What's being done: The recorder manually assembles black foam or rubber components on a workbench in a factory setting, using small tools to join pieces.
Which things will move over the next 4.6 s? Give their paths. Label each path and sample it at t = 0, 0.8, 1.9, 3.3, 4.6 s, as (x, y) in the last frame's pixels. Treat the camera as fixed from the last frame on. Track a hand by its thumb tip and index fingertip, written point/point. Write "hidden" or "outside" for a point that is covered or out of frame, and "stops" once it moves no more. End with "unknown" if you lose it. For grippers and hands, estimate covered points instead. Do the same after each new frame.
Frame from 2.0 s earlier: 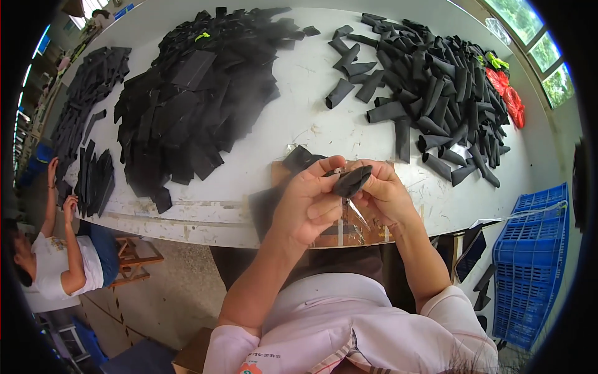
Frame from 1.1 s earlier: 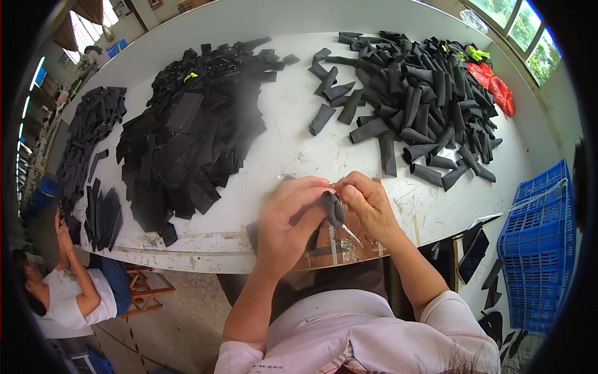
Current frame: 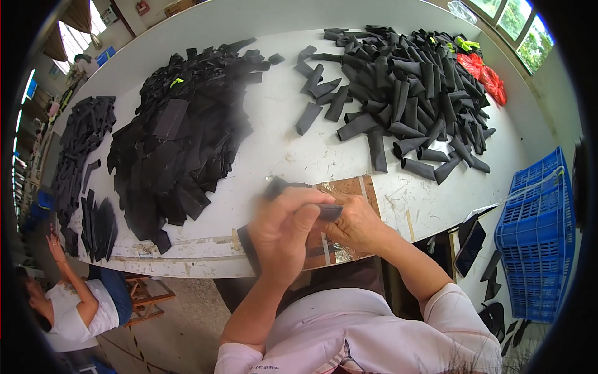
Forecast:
black fabric sleeve: hidden hidden (270, 273) (252, 268) (287, 278)
left hand: (315, 209)/(317, 198) (276, 202)/(266, 195) (238, 273)/(249, 262) (250, 281)/(243, 263) (278, 278)/(276, 269)
right hand: (313, 227)/(325, 218) (369, 178)/(349, 195) (280, 276)/(282, 267) (263, 271)/(264, 267) (283, 266)/(293, 265)

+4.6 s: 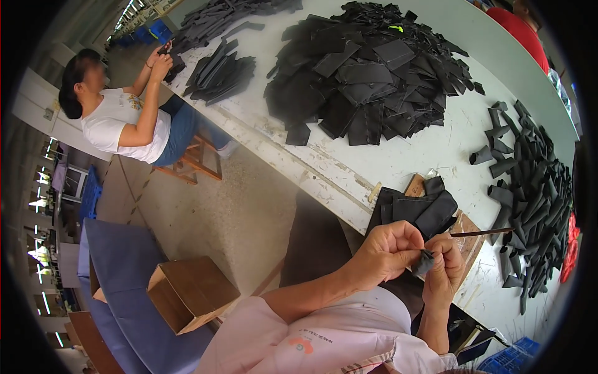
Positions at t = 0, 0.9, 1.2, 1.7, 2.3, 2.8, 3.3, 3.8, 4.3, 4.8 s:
black fabric sleeve: (423, 262) (447, 222) (440, 232) (433, 224) (436, 219) (448, 227) (449, 237) (440, 218) (476, 209) (508, 199)
left hand: (420, 256)/(424, 248) (472, 210)/(483, 203) (465, 222)/(473, 213) (461, 219)/(464, 209) (480, 224)/(481, 218) (494, 239)/(491, 235) (501, 234)/(504, 225) (482, 197)/(484, 197) (403, 204)/(406, 195) (419, 208)/(415, 202)
right hand: (434, 251)/(431, 255) (490, 216)/(478, 228) (480, 221)/(468, 230) (473, 220)/(461, 231) (458, 235)/(466, 239) (460, 235)/(461, 239) (459, 237)/(464, 234) (463, 235)/(467, 245) (520, 316)/(511, 307) unknown

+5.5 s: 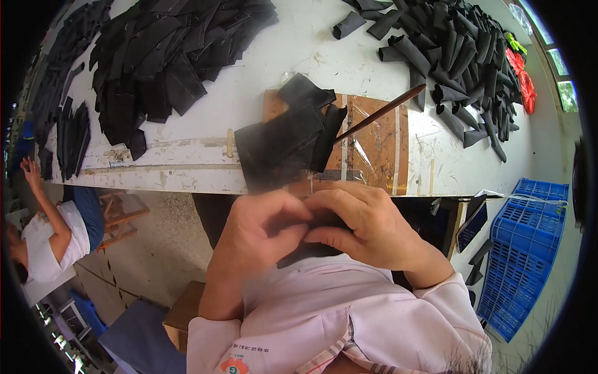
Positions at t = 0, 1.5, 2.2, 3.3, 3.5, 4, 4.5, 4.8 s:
black fabric sleeve: (316, 234) (313, 226) (310, 225) (285, 210) (279, 196) (285, 186) (308, 189) (304, 180)
left hand: (301, 230)/(305, 215) (285, 230)/(288, 216) (286, 225)/(290, 217) (265, 219)/(264, 213) (258, 215)/(253, 208) (277, 201)/(274, 196) (304, 198)/(300, 177) (293, 178)/(292, 164)
right hand: (315, 237)/(314, 209) (320, 220)/(320, 212) (319, 222)/(319, 212) (302, 212)/(300, 198) (292, 229)/(299, 198) (294, 200)/(291, 193) (311, 186)/(312, 182) (315, 178)/(319, 188)

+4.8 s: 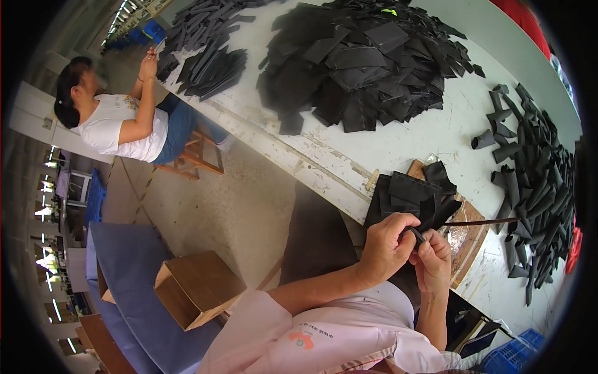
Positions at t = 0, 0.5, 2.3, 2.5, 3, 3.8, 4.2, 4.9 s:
black fabric sleeve: (415, 236) (417, 258) (501, 215) (507, 206) (513, 233) (494, 221) (507, 223) (498, 215)
left hand: (408, 230)/(414, 221) (414, 264)/(427, 244) (483, 196)/(490, 192) (487, 189)/(494, 183) (500, 229)/(507, 217) (479, 219)/(482, 203) (497, 222)/(498, 216) (499, 229)/(500, 216)
right hand: (425, 238)/(419, 247) (427, 252)/(424, 256) (495, 218)/(492, 202) (502, 212)/(499, 196) (504, 206)/(498, 204) (488, 214)/(481, 208) (502, 229)/(501, 216) (487, 232)/(487, 233)

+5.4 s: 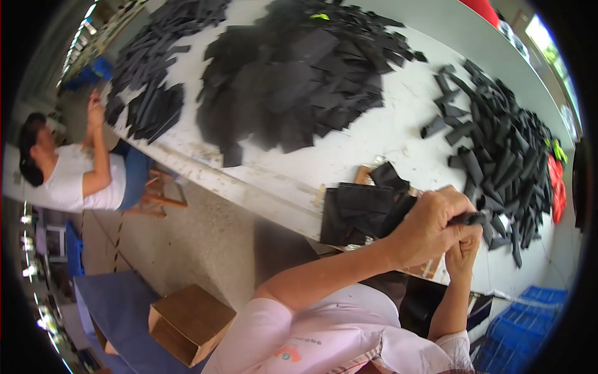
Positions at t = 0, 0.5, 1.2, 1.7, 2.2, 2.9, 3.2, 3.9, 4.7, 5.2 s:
black fabric sleeve: (469, 219) (450, 227) (450, 221) (446, 223) (435, 203) hidden hidden hidden hidden hidden
black fabric sleeve: hidden hidden hidden hidden hidden hidden (386, 225) (374, 225) stops
left hand: (470, 230)/(466, 221) (460, 231)/(468, 215) (463, 221)/(462, 214) (462, 225)/(463, 213) (422, 184)/(426, 181) (363, 198)/(376, 198) (347, 252)/(352, 251) (338, 249)/(339, 235) (337, 244)/(338, 236) (336, 243)/(337, 236)
right hand: (449, 229)/(444, 234) (426, 236)/(429, 234) (428, 231)/(429, 223) (423, 232)/(426, 229) (431, 226)/(442, 234) (406, 241)/(374, 245) (378, 226)/(366, 218) (366, 219)/(355, 228) (362, 222)/(351, 230) (358, 225)/(348, 235)

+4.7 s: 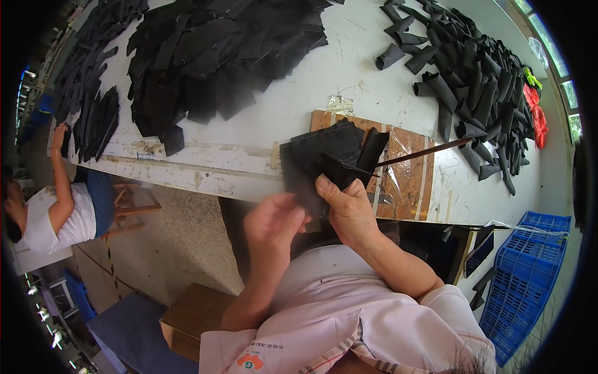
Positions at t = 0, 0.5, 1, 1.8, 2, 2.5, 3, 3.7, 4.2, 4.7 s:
black fabric sleeve: (336, 178) (334, 178) (295, 190) (303, 217) (309, 201) (331, 209) (350, 211) (397, 243) (426, 148) (412, 156)
left hand: (300, 209)/(299, 199) (299, 207)/(298, 199) (284, 214)/(280, 214) (306, 228)/(297, 203) (310, 213)/(304, 197) (315, 208)/(314, 190) (339, 207)/(346, 198) (384, 227)/(409, 197) (408, 131)/(414, 119) (387, 137)/(394, 129)
right hand: (321, 176)/(312, 188) (317, 180)/(310, 195) (312, 234)/(323, 212) (313, 216)/(312, 213) (323, 204)/(324, 206) (336, 192)/(338, 203) (359, 198)/(360, 200) (411, 214)/(405, 214) (436, 137)/(423, 150) (421, 143)/(410, 152)

